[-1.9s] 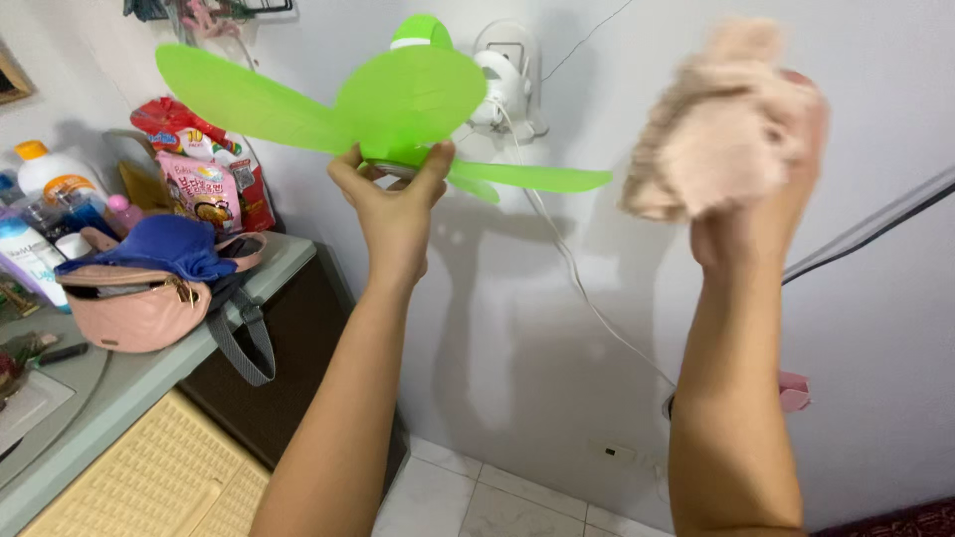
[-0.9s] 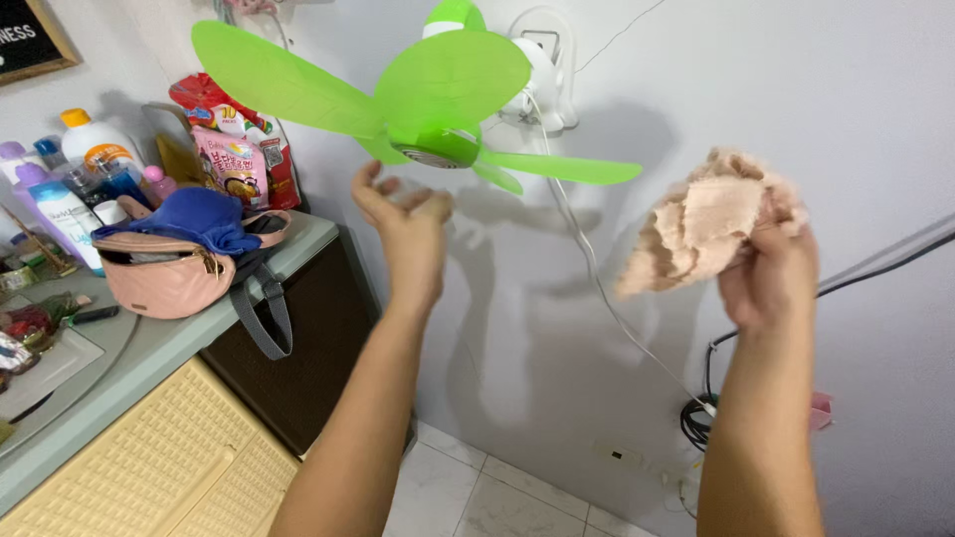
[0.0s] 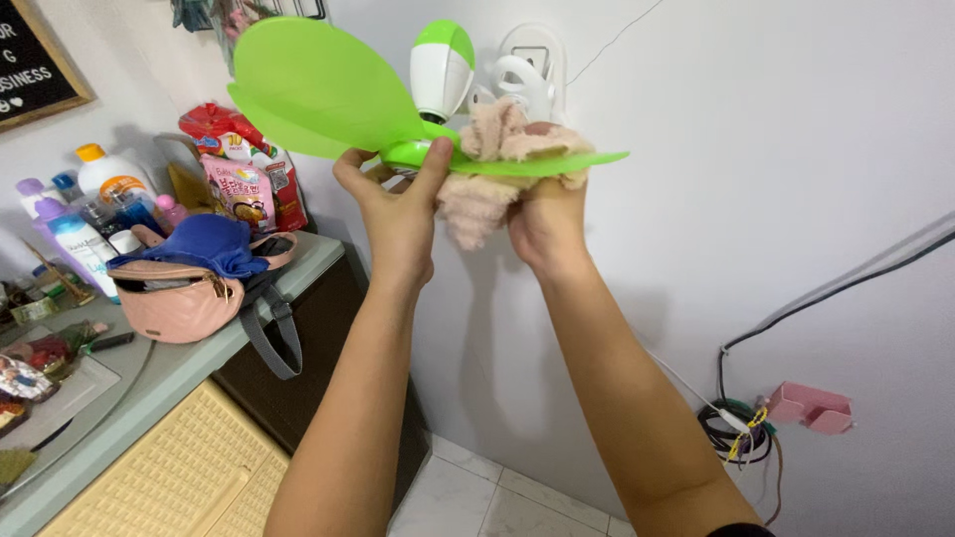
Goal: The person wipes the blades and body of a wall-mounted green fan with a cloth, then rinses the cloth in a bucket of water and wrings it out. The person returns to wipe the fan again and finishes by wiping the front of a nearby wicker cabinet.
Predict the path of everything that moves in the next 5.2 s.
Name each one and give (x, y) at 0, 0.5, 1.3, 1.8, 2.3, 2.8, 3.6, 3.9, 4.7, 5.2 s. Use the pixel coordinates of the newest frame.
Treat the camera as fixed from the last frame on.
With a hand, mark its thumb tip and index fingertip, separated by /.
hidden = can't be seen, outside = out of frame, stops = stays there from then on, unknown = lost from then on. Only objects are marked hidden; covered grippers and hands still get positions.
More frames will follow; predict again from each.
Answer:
pale pink cloth: (501, 157) (607, 178) (499, 160) (511, 194) (646, 176) (652, 229) (493, 183) (518, 195) (685, 224) (570, 176)
left hand: (440, 148)/(372, 146) (447, 155)/(376, 149) (468, 167)/(381, 147) (477, 158)/(386, 147) (481, 165)/(391, 150) (468, 155)/(382, 151) (448, 146)/(384, 154) (430, 142)/(386, 158) (376, 174)/(410, 185) (419, 143)/(385, 158)
right hand: (532, 139)/(532, 128) (616, 164)/(639, 153) (497, 161)/(486, 160) (526, 190)/(500, 163) (628, 196)/(668, 124) (663, 227)/(666, 189) (483, 196)/(483, 168) (519, 201)/(518, 172) (704, 212)/(663, 206) (565, 172)/(553, 154)

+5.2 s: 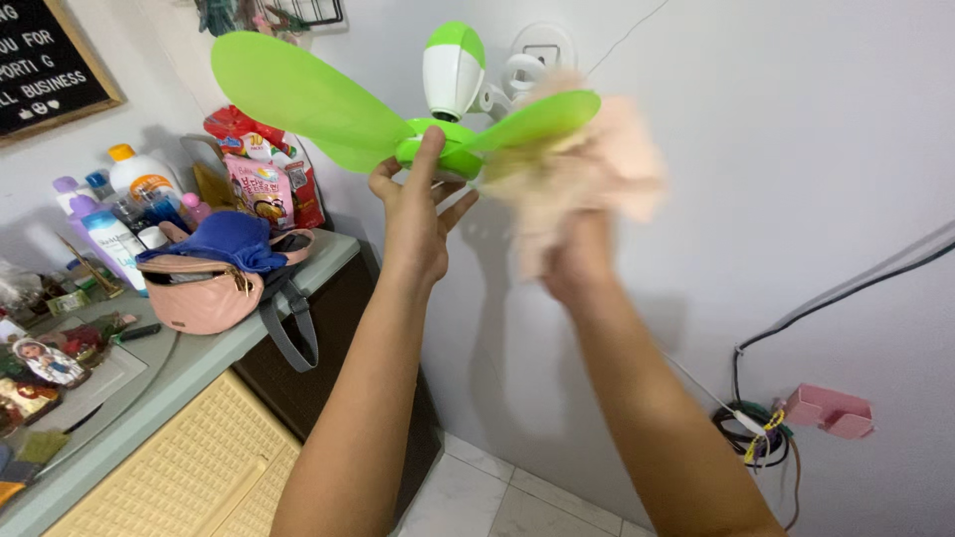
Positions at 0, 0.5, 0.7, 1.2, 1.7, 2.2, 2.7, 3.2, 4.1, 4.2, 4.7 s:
pale pink cloth: (582, 167) (565, 136) (611, 136) (700, 165) (605, 247) (481, 232) (603, 243) (540, 215) (506, 132) (506, 138) (581, 190)
left hand: (433, 133)/(400, 150) (444, 139)/(395, 147) (445, 141)/(396, 149) (449, 144)/(393, 149) (449, 145)/(393, 152) (455, 146)/(394, 150) (462, 146)/(397, 149) (445, 147)/(391, 150) (426, 149)/(391, 152) stops
right hand: (577, 163)/(564, 146) (548, 141)/(552, 107) (580, 130)/(590, 103) (704, 146)/(709, 119) (596, 184)/(572, 162) (458, 241)/(468, 204) (562, 251)/(583, 223) (520, 217)/(532, 188) (502, 177)/(493, 151) (490, 192)/(481, 177) (572, 196)/(553, 176)

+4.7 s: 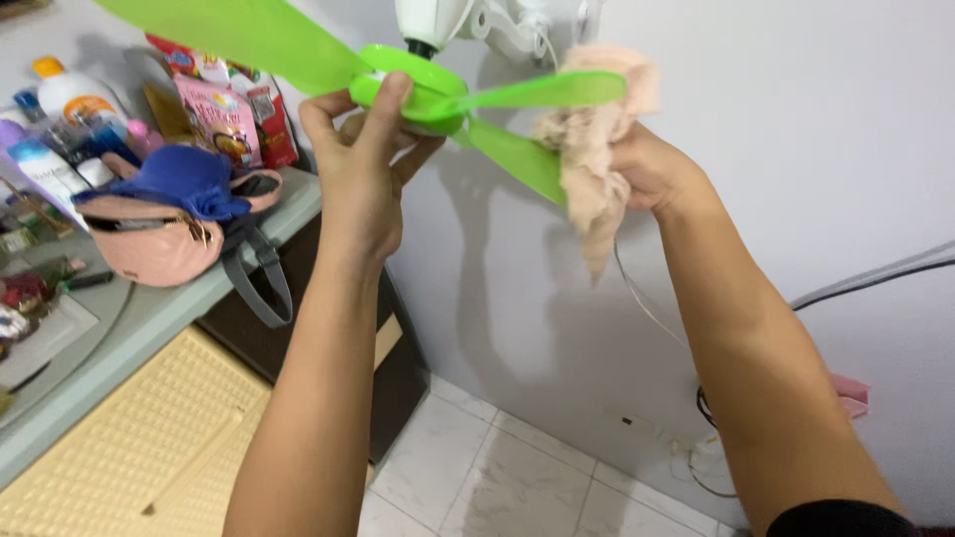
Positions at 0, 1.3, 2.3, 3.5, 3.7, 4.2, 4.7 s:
pale pink cloth: (594, 146) outside hidden hidden hidden hidden hidden
left hand: (397, 85)/(361, 91) outside unknown
right hand: (582, 153)/(561, 125) outside outside unknown

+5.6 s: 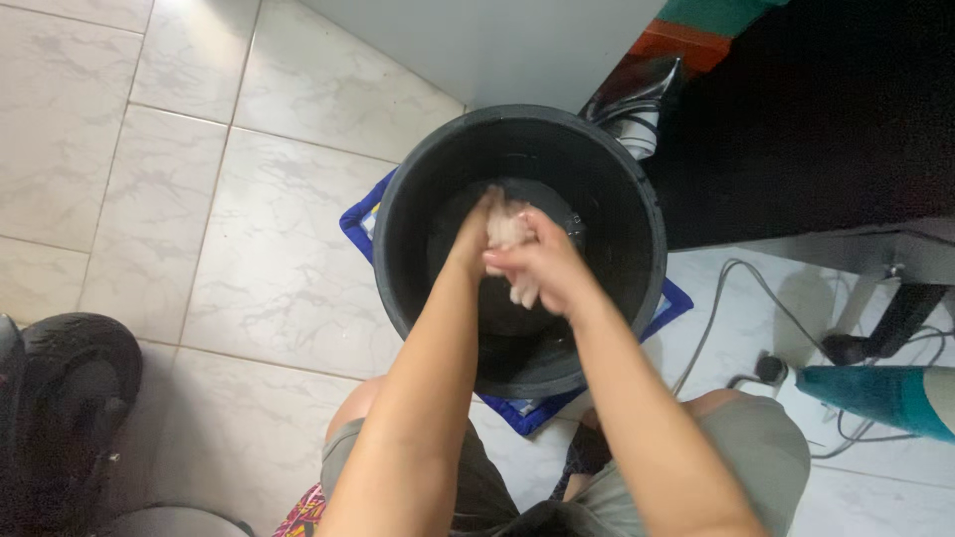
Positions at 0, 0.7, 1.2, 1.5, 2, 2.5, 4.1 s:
pale pink cloth: (512, 239) (509, 223) (504, 245) (496, 241) (483, 239) (490, 235) (493, 236)
left hand: (502, 199)/(498, 199) (502, 186)/(515, 196) (491, 227)/(459, 222) (480, 198)/(501, 215) (487, 191)/(495, 216) (492, 199)/(504, 208) (510, 221)/(504, 229)
right hand: (497, 253)/(500, 223) (519, 229)/(520, 221) (503, 247)/(513, 234) (500, 224)/(506, 213) (479, 221)/(491, 215) (491, 215)/(498, 218) (491, 234)/(502, 223)

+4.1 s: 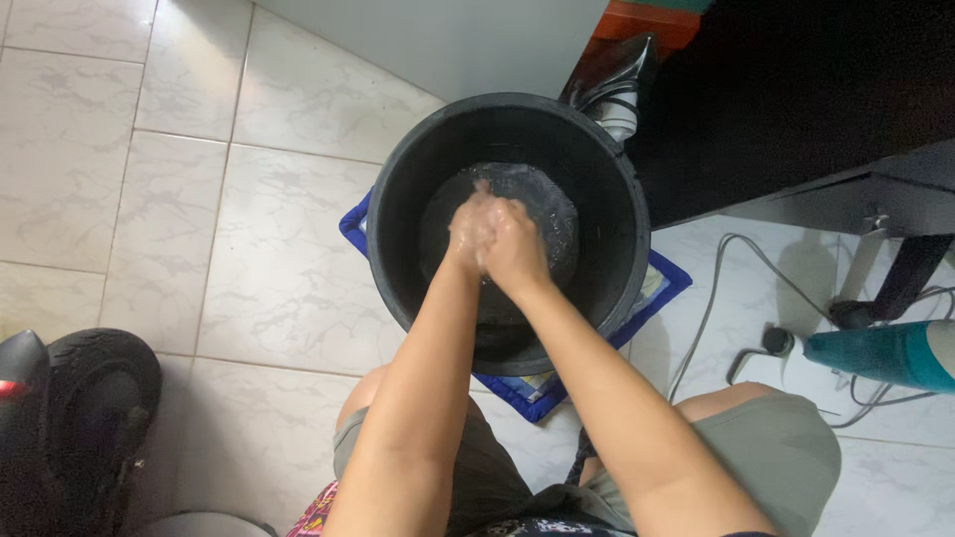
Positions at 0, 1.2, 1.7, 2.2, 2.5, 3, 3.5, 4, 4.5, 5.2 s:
pale pink cloth: (486, 224) (523, 192) (511, 240) (504, 236) (505, 231) (489, 215) (495, 210) (491, 234) (494, 224) (483, 214)
left hand: (503, 210)/(498, 219) (459, 174)/(466, 163) (475, 233)/(466, 220) (495, 247)/(473, 215) (479, 192)/(503, 208) (485, 195)/(497, 203) (459, 180)/(473, 190) (461, 205)/(477, 206) (487, 182)/(507, 197) (471, 179)/(491, 189)
right hand: (482, 219)/(492, 209) (577, 182)/(594, 159) (553, 264)/(542, 209) (515, 249)/(513, 226) (496, 230)/(494, 209) (467, 222)/(484, 203) (518, 194)/(524, 195) (513, 249)/(511, 233) (480, 217)/(486, 210) (489, 207)/(492, 206)

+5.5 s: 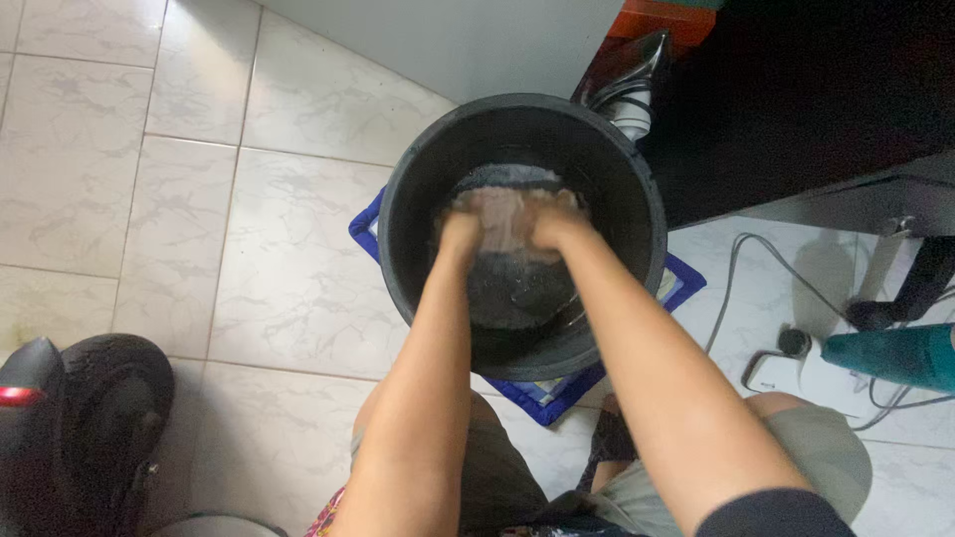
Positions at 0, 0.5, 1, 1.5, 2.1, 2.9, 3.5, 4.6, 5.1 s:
pale pink cloth: (504, 219) (508, 221) (496, 222) (509, 234) (557, 199) (540, 226) (556, 226) (542, 232) (543, 226)
left hand: (472, 194)/(466, 204) (480, 191)/(505, 201) (495, 177)/(498, 209) (484, 228)/(464, 206) (564, 203)/(557, 149) (502, 188)/(534, 191) (496, 186)/(547, 217) (516, 200)/(527, 206) (536, 223)/(532, 220)
right hand: (531, 234)/(535, 198) (513, 217)/(507, 209) (482, 229)/(492, 223) (535, 256)/(531, 228) (527, 244)/(524, 224) (548, 228)/(558, 205) (562, 211)/(581, 164) (565, 195)/(568, 176) (543, 209)/(534, 207)

